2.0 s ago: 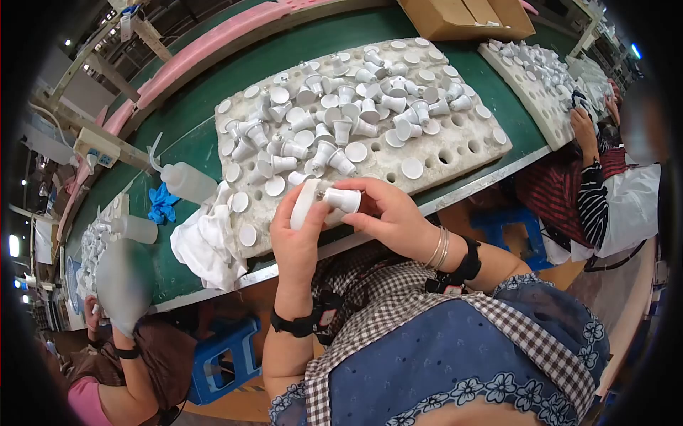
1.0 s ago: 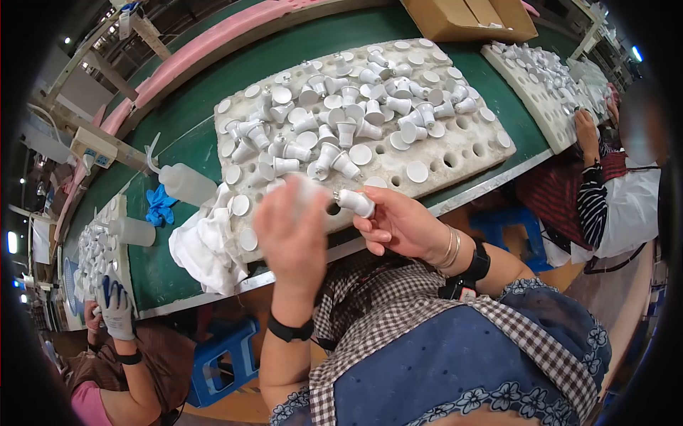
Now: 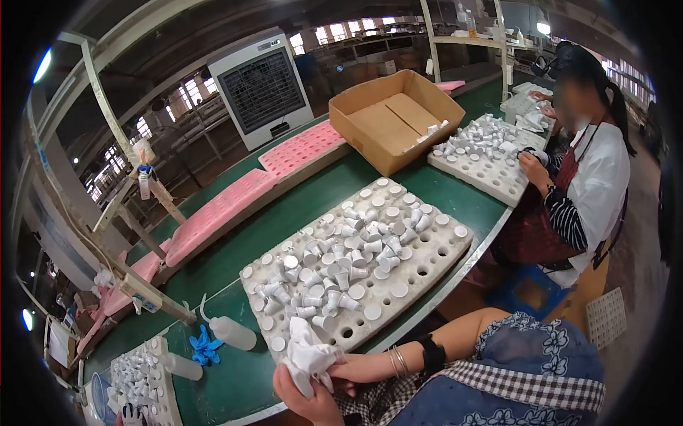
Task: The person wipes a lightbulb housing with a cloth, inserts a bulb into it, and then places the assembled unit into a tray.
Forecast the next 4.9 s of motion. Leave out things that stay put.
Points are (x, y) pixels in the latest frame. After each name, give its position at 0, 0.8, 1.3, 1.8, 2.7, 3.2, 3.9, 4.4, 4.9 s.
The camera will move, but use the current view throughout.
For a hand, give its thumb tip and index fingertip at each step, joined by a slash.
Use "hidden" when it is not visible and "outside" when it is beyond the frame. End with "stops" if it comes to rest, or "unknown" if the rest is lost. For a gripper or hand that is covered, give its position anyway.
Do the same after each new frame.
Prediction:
white sponge pad: hidden (241, 376) (237, 371) (316, 351) (288, 355) (287, 358) (291, 358) (292, 364) (322, 334)
white cloth: (307, 351) (248, 355) (244, 363) stops
white bulb housing: (344, 329) (336, 322) (333, 333) (336, 345) (415, 253) (384, 143) hidden hidden hidden
white bulb housing: hidden hidden hidden hidden hidden hidden (396, 240) (392, 259) (341, 333)
left hand: (308, 375)/(279, 365) (244, 369)/(227, 370) (243, 365)/(222, 362) (330, 354)/(310, 339) (300, 366)/(289, 355) (299, 363)/(286, 355) (302, 362)/(289, 354) (300, 360)/(285, 351) (334, 340)/(328, 330)
right hand: (319, 373)/(320, 381) (341, 313)/(325, 329) (339, 322)/(331, 336) (343, 357)/(331, 341) (421, 257)/(413, 247) (397, 133)/(398, 139) (389, 245)/(396, 238) (395, 272)/(385, 239) (354, 339)/(328, 313)

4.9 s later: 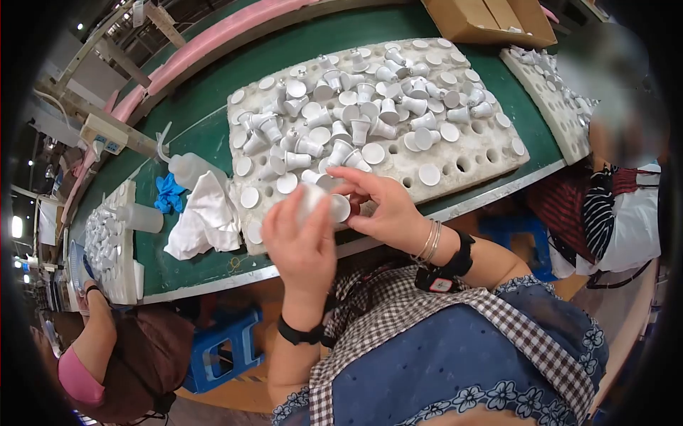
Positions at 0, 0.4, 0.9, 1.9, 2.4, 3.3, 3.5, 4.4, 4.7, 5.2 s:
white sponge pad: (311, 202) (318, 200) (285, 210) (306, 212) (301, 211) (287, 200) (324, 223) (309, 197) (318, 198) (312, 214)
white bulb housing: (337, 208) (336, 213) (333, 208) (352, 206) (349, 209) (349, 213) (352, 216) (346, 210) (352, 208) (349, 205)
left hand: (325, 216)/(321, 199) (331, 213)/(328, 195) (308, 221)/(305, 205) (322, 232)/(315, 209) (319, 228)/(309, 207) (312, 217)/(306, 199) (339, 224)/(325, 203) (324, 223)/(327, 205) (326, 214)/(329, 194) (331, 213)/(324, 198)
right hand: (351, 222)/(329, 173) (347, 224)/(324, 174) (341, 221)/(325, 173) (350, 221)/(342, 193) (354, 215)/(338, 190) (348, 231)/(348, 212) (349, 232)/(346, 210) (353, 216)/(335, 208) (355, 213)/(336, 190) (358, 197)/(340, 182)

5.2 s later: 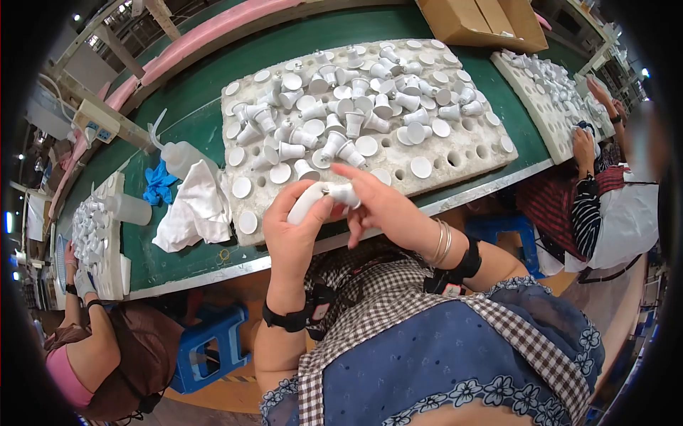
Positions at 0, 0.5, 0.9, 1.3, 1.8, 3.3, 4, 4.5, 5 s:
white sponge pad: (306, 202) (326, 188) (303, 172) (295, 175) (188, 224) (163, 244) (179, 226) (196, 208) (271, 180)
white cloth: (195, 212) (195, 212) (195, 212) (195, 212) (201, 201) (201, 203) (219, 190) stops
white bulb housing: (344, 194) (357, 196) (352, 195) (358, 194) (358, 190) (518, 20) hidden hidden hidden
white bulb housing: (506, 143) (506, 143) (506, 143) (506, 143) (506, 143) (506, 143) (508, 144) (477, 145) (322, 185)
left hand: (326, 201)/(318, 186) (336, 204)/(341, 185) (316, 193)/(320, 173) (318, 193)/(320, 174) (193, 222)/(180, 211) (173, 228)/(155, 232) (146, 264)/(126, 273) (211, 202)/(186, 193) (290, 196)/(258, 171)
right hand: (353, 185)/(335, 172) (364, 170)/(336, 187) (366, 182)/(342, 184) (369, 172)/(338, 188) (368, 171)/(343, 191) (514, 18)/(509, 27) (506, 137)/(515, 131) (475, 149)/(477, 124) (343, 201)/(313, 170)

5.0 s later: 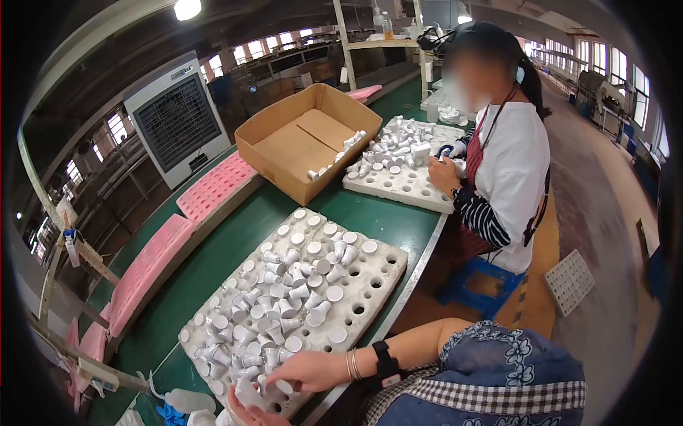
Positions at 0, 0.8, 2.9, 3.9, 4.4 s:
white sponge pad: (249, 395) (253, 398) (249, 399) (257, 379) (261, 383)
white bulb housing: (280, 384) (285, 390) (282, 381) (289, 362) (290, 364)
left hand: (267, 399)/(237, 393) (247, 414)/(237, 390) (254, 400)/(235, 392) (274, 382)/(264, 372) (274, 385)/(263, 375)
right hand: (298, 389)/(266, 382) (302, 394)/(274, 390) (291, 389)/(279, 380) (287, 376)/(279, 368) (288, 377)/(279, 368)

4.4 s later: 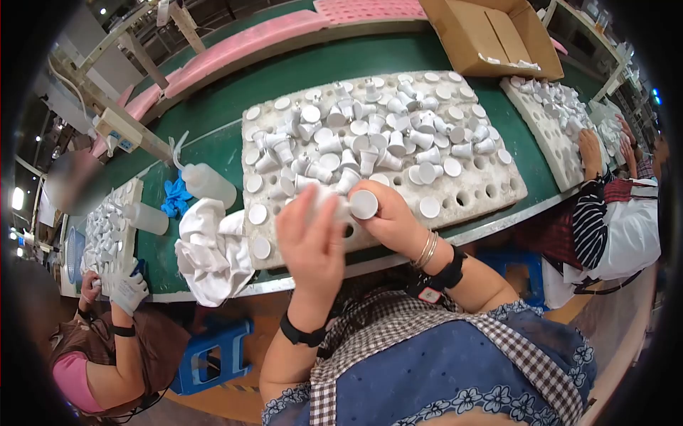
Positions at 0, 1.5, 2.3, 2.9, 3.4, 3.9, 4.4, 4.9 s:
white sponge pad: (323, 204) (316, 236) (315, 230) (311, 239) (327, 223) (296, 220) (329, 236) (325, 226)
white bulb housing: (363, 204) (348, 236) (351, 227) (341, 237) (352, 232) (354, 231) (359, 238) (362, 224)
left hand: (337, 217)/(335, 197) (328, 250)/(321, 229) (327, 244)/(313, 220) (330, 241)/(321, 224) (334, 242)/(338, 225) (319, 236)/(319, 220) (346, 240)/(339, 217) (340, 228)/(336, 211)
right hand: (354, 218)/(351, 200) (344, 238)/(333, 223) (353, 231)/(343, 204) (348, 239)/(336, 214) (362, 222)/(341, 221) (369, 218)/(345, 225) (370, 222)/(346, 237) (364, 239)/(362, 213)

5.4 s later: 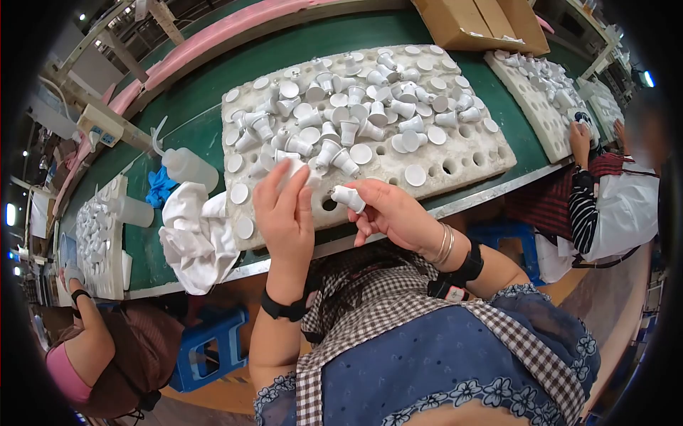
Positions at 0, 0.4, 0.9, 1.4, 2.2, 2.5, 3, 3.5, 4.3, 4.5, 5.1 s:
white sponge pad: (292, 170) (304, 177) (296, 175) (176, 248) (196, 218) (178, 235) (200, 235) (186, 244) (266, 207) (281, 197) (288, 198)
white cloth: (198, 236) (198, 236) (198, 236) (203, 228) (247, 179) (215, 203) (226, 195) (221, 208) stops
white bulb housing: (348, 198) (352, 190) (357, 193) (339, 197) (309, 211) (354, 183) (495, 77) hidden hidden hidden hidden
white bulb housing: (491, 126) (491, 126) (491, 126) (491, 126) (491, 126) (491, 126) (491, 126) (499, 123) (514, 118) (429, 159) (323, 197)
left hand: (319, 191)/(315, 174) (312, 194)/(310, 173) (311, 198)/(309, 180) (194, 244)/(173, 236) (212, 198)/(204, 190) (190, 225)/(172, 220) (211, 229)/(194, 218) (194, 235)/(174, 229) (271, 216)/(256, 188) (290, 209)/(273, 183) (316, 220)/(305, 193)
right hand: (360, 186)/(341, 194) (364, 190)/(343, 182) (367, 178)/(341, 183) (349, 189)/(327, 180) (318, 228)/(307, 172) (365, 203)/(355, 139) (498, 74)/(492, 71) (471, 96)/(467, 91) (501, 115)/(509, 112) (416, 170)/(412, 137) (314, 215)/(306, 196)

